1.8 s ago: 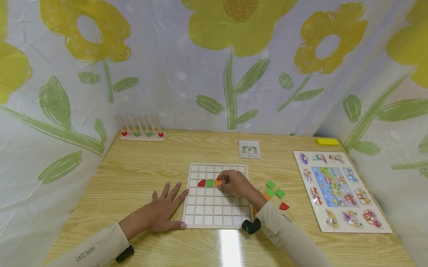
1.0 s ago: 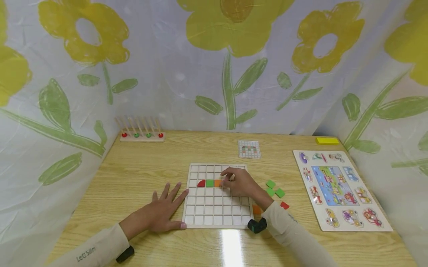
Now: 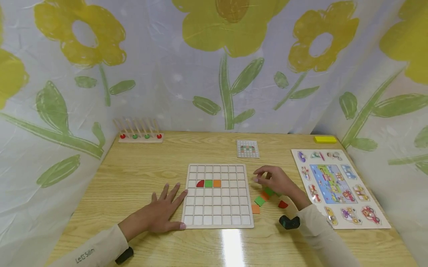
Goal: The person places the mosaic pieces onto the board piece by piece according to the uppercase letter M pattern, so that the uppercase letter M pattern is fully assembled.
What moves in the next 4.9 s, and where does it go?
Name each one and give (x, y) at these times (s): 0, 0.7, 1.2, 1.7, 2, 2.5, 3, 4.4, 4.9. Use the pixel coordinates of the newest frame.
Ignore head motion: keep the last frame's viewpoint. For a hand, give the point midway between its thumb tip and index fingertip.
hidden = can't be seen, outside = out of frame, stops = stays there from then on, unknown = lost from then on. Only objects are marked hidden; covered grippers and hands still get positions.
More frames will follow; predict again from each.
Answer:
green square tile: hidden (269, 183) (269, 182) (269, 182) (270, 182) (269, 179) (264, 176) (240, 180) (233, 181)
right hand: (248, 176) (263, 181) (262, 180) (262, 181) (262, 181) (262, 177) (257, 174) (235, 178) (229, 179)

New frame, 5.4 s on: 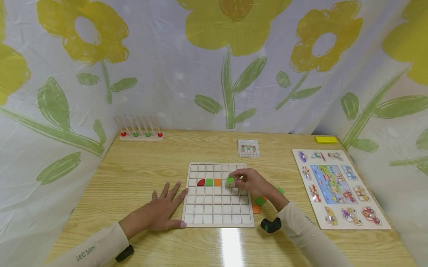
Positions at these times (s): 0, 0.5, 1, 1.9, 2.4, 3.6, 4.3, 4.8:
right hand: (226, 180) (224, 180) (223, 181) (221, 182) (221, 183) (242, 171) (268, 192) (274, 200)

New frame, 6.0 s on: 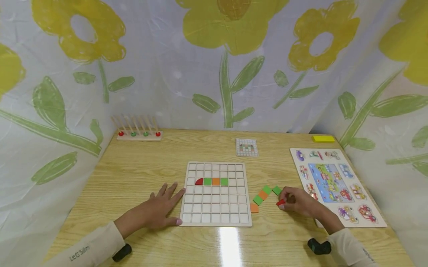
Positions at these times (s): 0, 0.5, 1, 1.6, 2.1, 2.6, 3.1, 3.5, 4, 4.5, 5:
red quarter-circle tile: (281, 202) (276, 202) (270, 200) (261, 200) (253, 196) (245, 190) (239, 184) (237, 182) (233, 181) stops
right hand: (273, 202) (269, 203) (260, 203) (251, 202) (243, 198) (236, 189) (233, 185) (231, 181) stops

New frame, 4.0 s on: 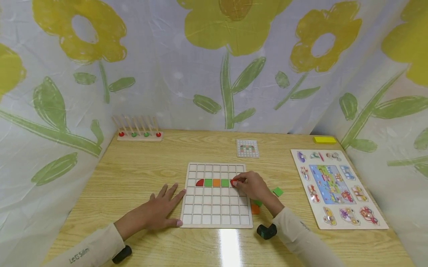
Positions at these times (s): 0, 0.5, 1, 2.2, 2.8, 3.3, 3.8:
right hand: (228, 181) (229, 184) (228, 183) (232, 179) (254, 180) (270, 188) (270, 189)

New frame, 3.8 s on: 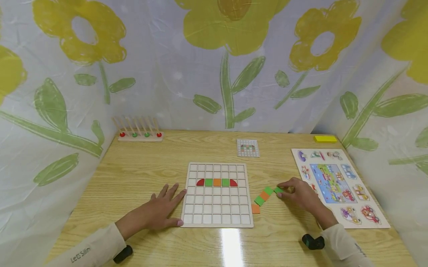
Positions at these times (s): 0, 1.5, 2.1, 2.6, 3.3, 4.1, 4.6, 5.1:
green square tile: (278, 191) (275, 184) (259, 184) (248, 184) (226, 190) (211, 191) (206, 190) (201, 190)
right hand: (271, 189) (266, 183) (251, 183) (240, 184) (221, 190) (207, 190) (201, 189) (195, 190)

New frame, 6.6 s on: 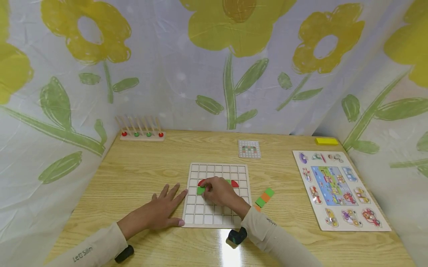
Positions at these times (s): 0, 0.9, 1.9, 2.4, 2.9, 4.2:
right hand: (197, 190) (202, 187) (244, 192) (255, 199) (258, 197) (258, 195)

